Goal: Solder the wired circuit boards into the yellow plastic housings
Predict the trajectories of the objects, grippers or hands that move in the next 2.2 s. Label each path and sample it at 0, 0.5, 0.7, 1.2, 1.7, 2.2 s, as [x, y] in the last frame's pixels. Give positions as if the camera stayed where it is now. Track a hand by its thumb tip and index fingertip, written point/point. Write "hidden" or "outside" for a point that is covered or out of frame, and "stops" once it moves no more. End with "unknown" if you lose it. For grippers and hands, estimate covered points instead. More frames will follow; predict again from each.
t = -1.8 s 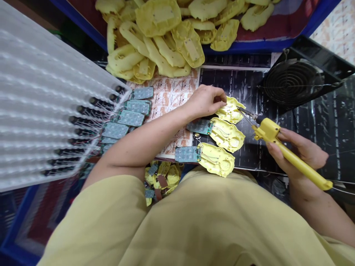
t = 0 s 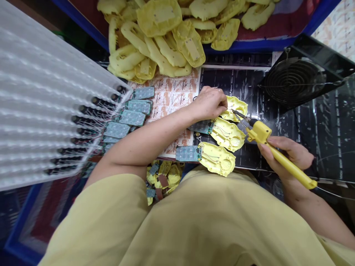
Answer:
yellow soldering gun: [272, 148] [271, 150] [274, 149] [283, 148] [287, 146] [294, 147]
yellow plastic housing: [234, 109] [234, 110] [233, 109] [234, 109] [234, 109] [217, 109]
left hand: [221, 109]/[225, 111] [222, 109]/[225, 111] [222, 109]/[224, 112] [221, 109]/[224, 112] [221, 106]/[228, 98] [196, 125]/[199, 110]
right hand: [254, 144]/[264, 147] [253, 144]/[264, 147] [256, 143]/[267, 148] [263, 140]/[270, 147] [271, 139]/[292, 129] [282, 143]/[297, 133]

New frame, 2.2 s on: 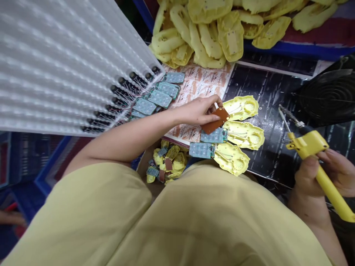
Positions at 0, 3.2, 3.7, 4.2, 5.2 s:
yellow soldering gun: [317, 164] hidden hidden [326, 129] [314, 148]
yellow plastic housing: hidden [228, 64] [241, 91] [233, 125] [236, 130]
yellow plastic housing: hidden [246, 68] [264, 103] [263, 92] [251, 71]
left hand: [216, 119]/[223, 105] [225, 53]/[217, 58] [244, 90]/[236, 89] [236, 116]/[236, 111] [235, 77]/[248, 68]

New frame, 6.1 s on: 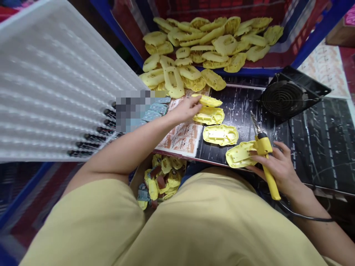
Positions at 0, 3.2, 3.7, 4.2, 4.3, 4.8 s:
yellow soldering gun: [266, 159] hidden hidden [256, 145] [244, 142] [272, 144]
yellow plastic housing: [242, 154] [221, 151] stops
yellow plastic housing: [207, 100] [218, 89] stops
wired circuit board: hidden hidden [130, 114] [149, 121] [178, 140] [240, 134]
left hand: [202, 105]/[203, 95] [115, 114]/[126, 116] [117, 102]/[106, 102] [144, 107]/[147, 110] [172, 114]/[173, 114] [205, 118]/[200, 119]

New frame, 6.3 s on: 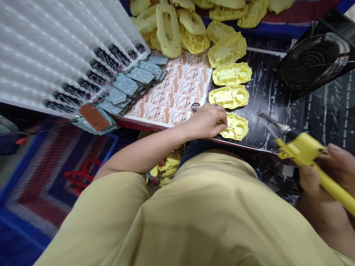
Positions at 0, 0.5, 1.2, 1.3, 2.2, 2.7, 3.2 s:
yellow soldering gun: [266, 143] [275, 168] [294, 165] [292, 165] [281, 168] hidden hidden

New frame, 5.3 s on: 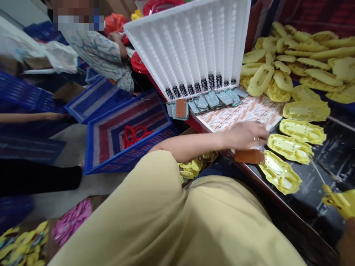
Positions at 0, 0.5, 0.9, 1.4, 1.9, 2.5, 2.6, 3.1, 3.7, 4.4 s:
yellow soldering gun: hidden hidden hidden outside [348, 188] [317, 155] [323, 169] outside [332, 228] hidden
yellow plastic housing: [290, 149] [290, 149] [290, 149] [290, 149] [290, 149] [287, 147] [289, 155] [296, 163] stops
wired circuit board: hidden [213, 94] [239, 89] [329, 157] [331, 170] [252, 137] [256, 140] hidden hidden hidden
left hand: [260, 139]/[261, 141] [210, 83]/[208, 83] [232, 80]/[226, 83] [306, 150]/[277, 146] [334, 156]/[308, 153] [278, 139]/[280, 139] [279, 143]/[284, 147] [283, 156]/[281, 159] [281, 155]/[281, 159] [280, 154]/[280, 158]

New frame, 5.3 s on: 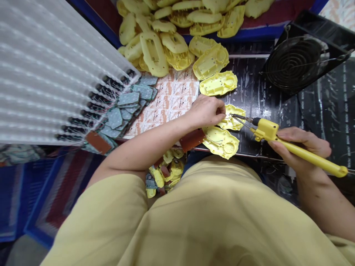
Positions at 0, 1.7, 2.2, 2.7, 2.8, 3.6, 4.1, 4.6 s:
yellow soldering gun: [283, 142] hidden hidden [244, 114] [240, 123] [262, 106] [244, 90] [308, 117]
yellow plastic housing: [232, 117] [225, 120] stops
yellow plastic housing: [219, 83] [219, 83] [219, 83] [219, 83] [219, 83] [219, 83] [223, 95] [233, 100]
wired circuit board: hidden hidden [129, 93] [184, 102] [208, 106] [215, 106] [191, 108] [199, 109]
left hand: [218, 116]/[222, 118] [105, 88]/[108, 88] [111, 83]/[107, 85] unknown

